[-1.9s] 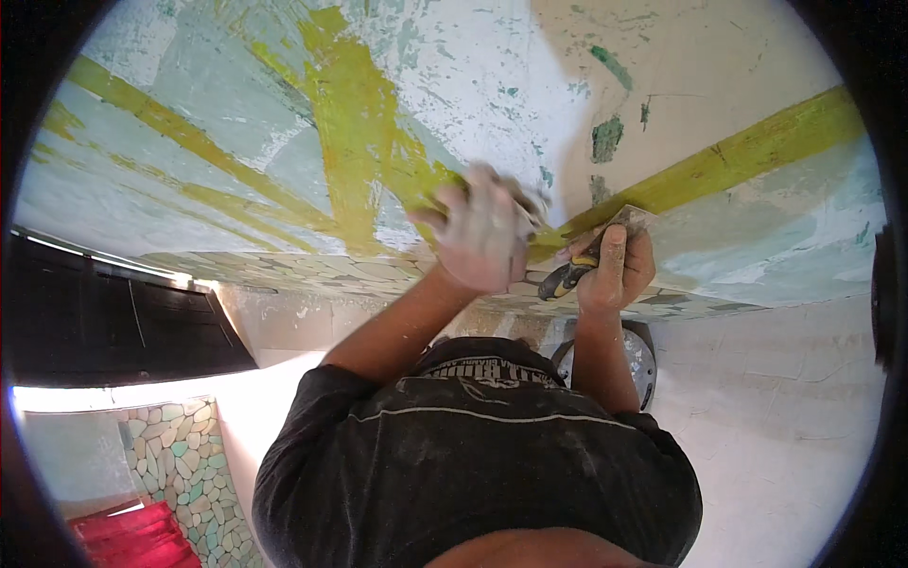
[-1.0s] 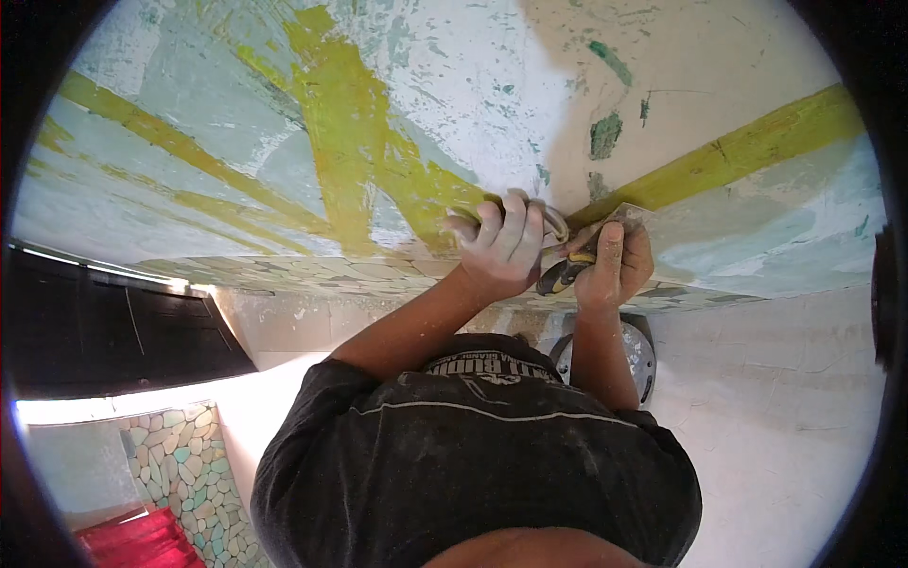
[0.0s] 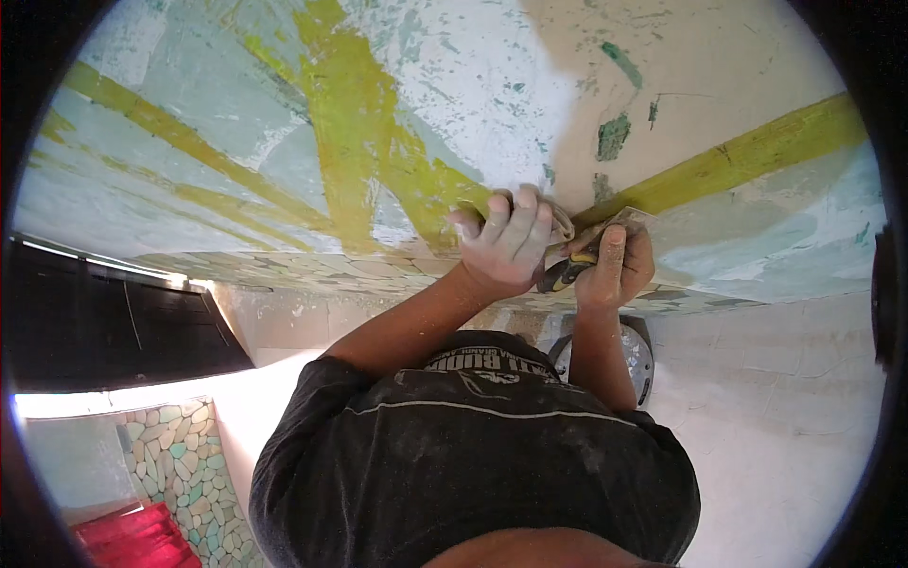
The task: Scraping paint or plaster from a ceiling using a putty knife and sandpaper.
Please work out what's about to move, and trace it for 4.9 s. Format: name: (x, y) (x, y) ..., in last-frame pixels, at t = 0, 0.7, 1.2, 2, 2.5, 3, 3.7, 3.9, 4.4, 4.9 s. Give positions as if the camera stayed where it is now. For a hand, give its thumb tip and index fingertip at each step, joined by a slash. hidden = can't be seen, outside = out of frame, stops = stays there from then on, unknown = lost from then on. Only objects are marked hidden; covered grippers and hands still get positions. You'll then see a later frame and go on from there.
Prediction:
rolled sheet of sandpaper: (553, 224) (499, 142) (497, 136) (537, 167) (525, 147) (477, 119) (542, 209) (373, 62) (511, 110) (585, 177)
left hand: (543, 232)/(532, 192) (509, 156)/(442, 78) (517, 162)/(428, 86) (548, 192)/(502, 124) (497, 173)/(436, 107) (481, 124)/(370, 78) (533, 222)/(509, 171) (456, 90)/(276, 36) (537, 139)/(464, 40) (559, 184)/(547, 126)

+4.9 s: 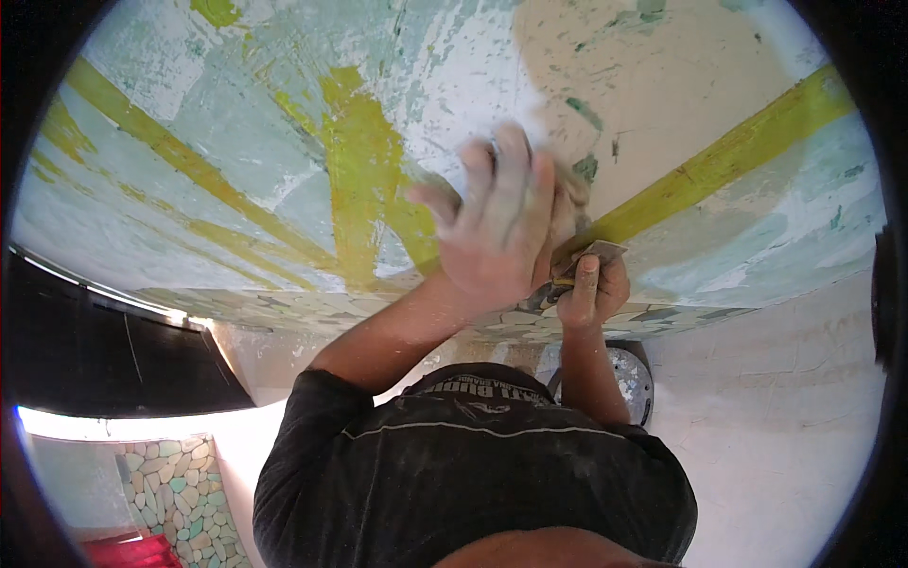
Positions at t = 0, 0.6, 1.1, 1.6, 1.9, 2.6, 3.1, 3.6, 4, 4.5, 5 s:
putty knife with black and yellow handle: (566, 281) (559, 279) (525, 298) (501, 226) (515, 144) (527, 102) (553, 118) (556, 79) (554, 126) (561, 72) (530, 114)
rolled sheet of sandpaper: (560, 206) (506, 276) (455, 247) (467, 173) (471, 93) (490, 45) hidden hidden hidden hidden hidden
left hand: (538, 215)/(524, 163) (505, 292)/(498, 250) (463, 282)/(433, 211) (462, 209)/(446, 138) (457, 162)/(472, 68) (490, 72)/(542, 74) (515, 89)/(578, 88) (521, 49)/(595, 68) (516, 72)/(594, 73) (496, 16)/(588, 65) (490, 72)/(567, 86)
right hand: (589, 258)/(577, 258) (585, 252)/(569, 248) (562, 261)/(534, 189) (524, 154)/(547, 67) (551, 30)/outside (550, 2)/outside outside outside outside unknown

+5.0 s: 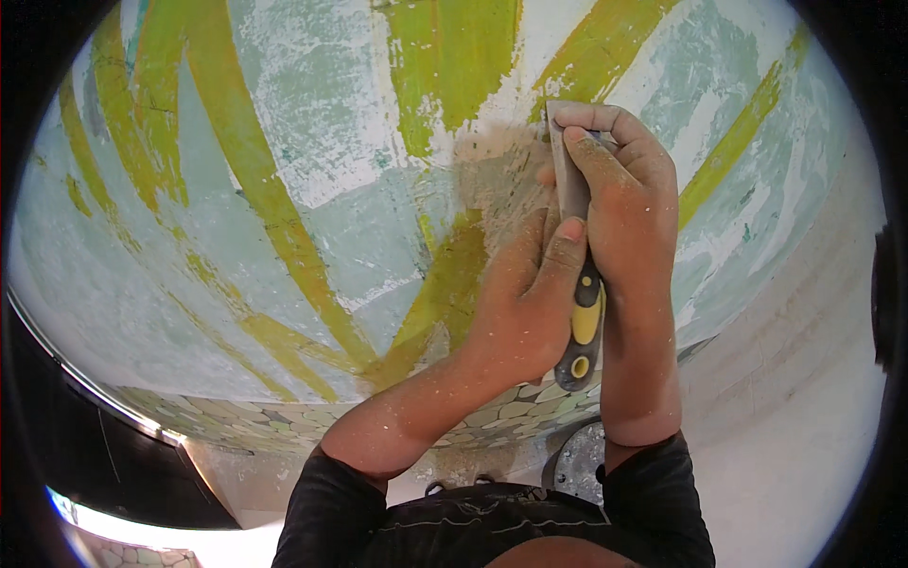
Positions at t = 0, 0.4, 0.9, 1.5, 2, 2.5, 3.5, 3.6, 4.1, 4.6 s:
putty knife with black and yellow handle: (582, 241) (576, 241) (576, 242) (583, 228) (585, 220) (597, 250) (607, 202) (607, 223) (621, 200) (608, 235)
left hand: (568, 223)/(588, 224) (562, 220)/(574, 217) (567, 218)/(582, 217) (569, 204)/(592, 205) (574, 195)/(591, 194) (589, 222)/(602, 224) (593, 178)/(612, 195) (597, 201)/(614, 210) (604, 178)/(623, 195) (604, 204)/(623, 210)
right hand: (581, 131)/(561, 116) (565, 132)/(549, 121) (563, 127)/(540, 117) (574, 106)/(550, 94) (583, 113)/(560, 105) (588, 123)/(565, 117) (595, 70)/(573, 62) (588, 100)/(569, 92) (602, 66)/(582, 59) (592, 112)/(572, 108)

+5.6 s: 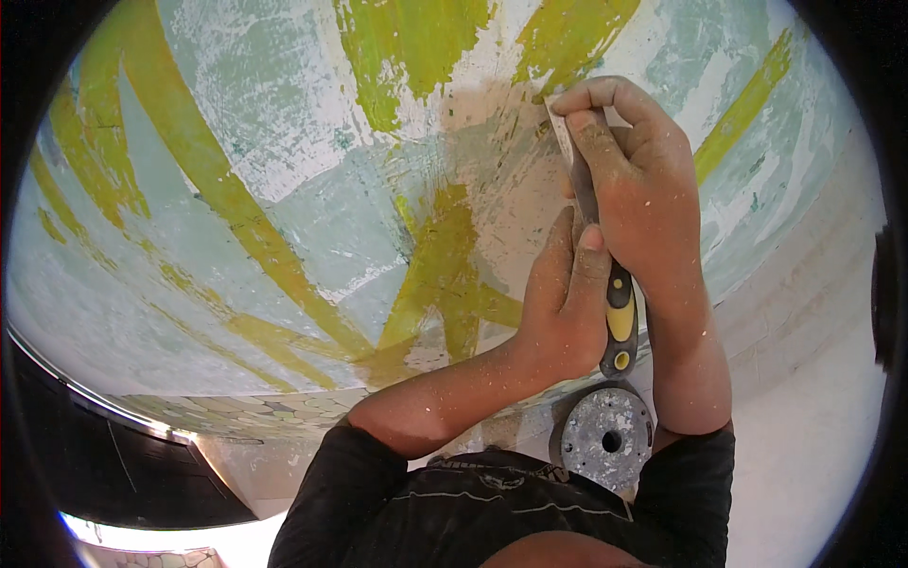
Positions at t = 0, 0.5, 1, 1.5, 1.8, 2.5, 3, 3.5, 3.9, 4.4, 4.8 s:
putty knife with black and yellow handle: (603, 241) (606, 213) (623, 231) (614, 238) (614, 235) (613, 211) (614, 227) (614, 217) (615, 213) (608, 193) (608, 200)
left hand: (591, 222)/(616, 205) (600, 202)/(628, 170) (615, 212)/(636, 181) (603, 220)/(622, 182) (604, 218)/(623, 185) (601, 204)/(620, 180) (612, 212)/(621, 175) (608, 208)/(627, 171) (606, 192)/(620, 148) (616, 204)/(620, 143) (607, 188)/(633, 143)
right hand: (577, 112)/(560, 107) (575, 72)/(555, 74) (588, 97)/(569, 98) (582, 97)/(565, 96) (588, 100)/(571, 101) (579, 70)/(563, 66) (593, 91)/(572, 87) (579, 77)/(559, 78) (579, 63)/(557, 61) (555, 42)/(537, 49) (558, 52)/(542, 56)

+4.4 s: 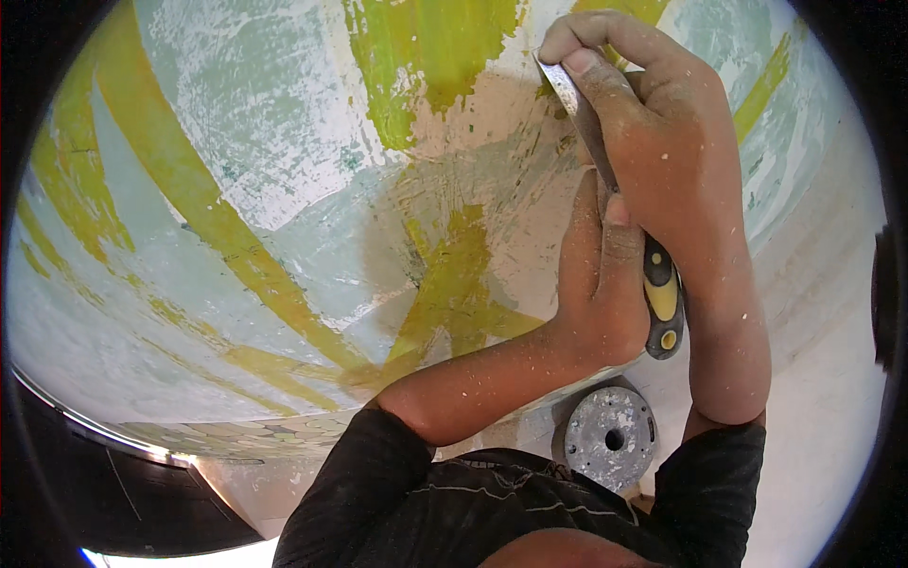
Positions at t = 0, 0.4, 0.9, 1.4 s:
putty knife with black and yellow handle: (630, 213) (629, 220) (624, 204) (616, 232)
left hand: (640, 225)/(637, 159) (630, 209)/(647, 159) (614, 195)/(644, 152) (600, 213)/(630, 187)
right hand: (577, 55)/(555, 61) (580, 66)/(561, 69) (573, 47)/(549, 52) (583, 85)/(569, 75)

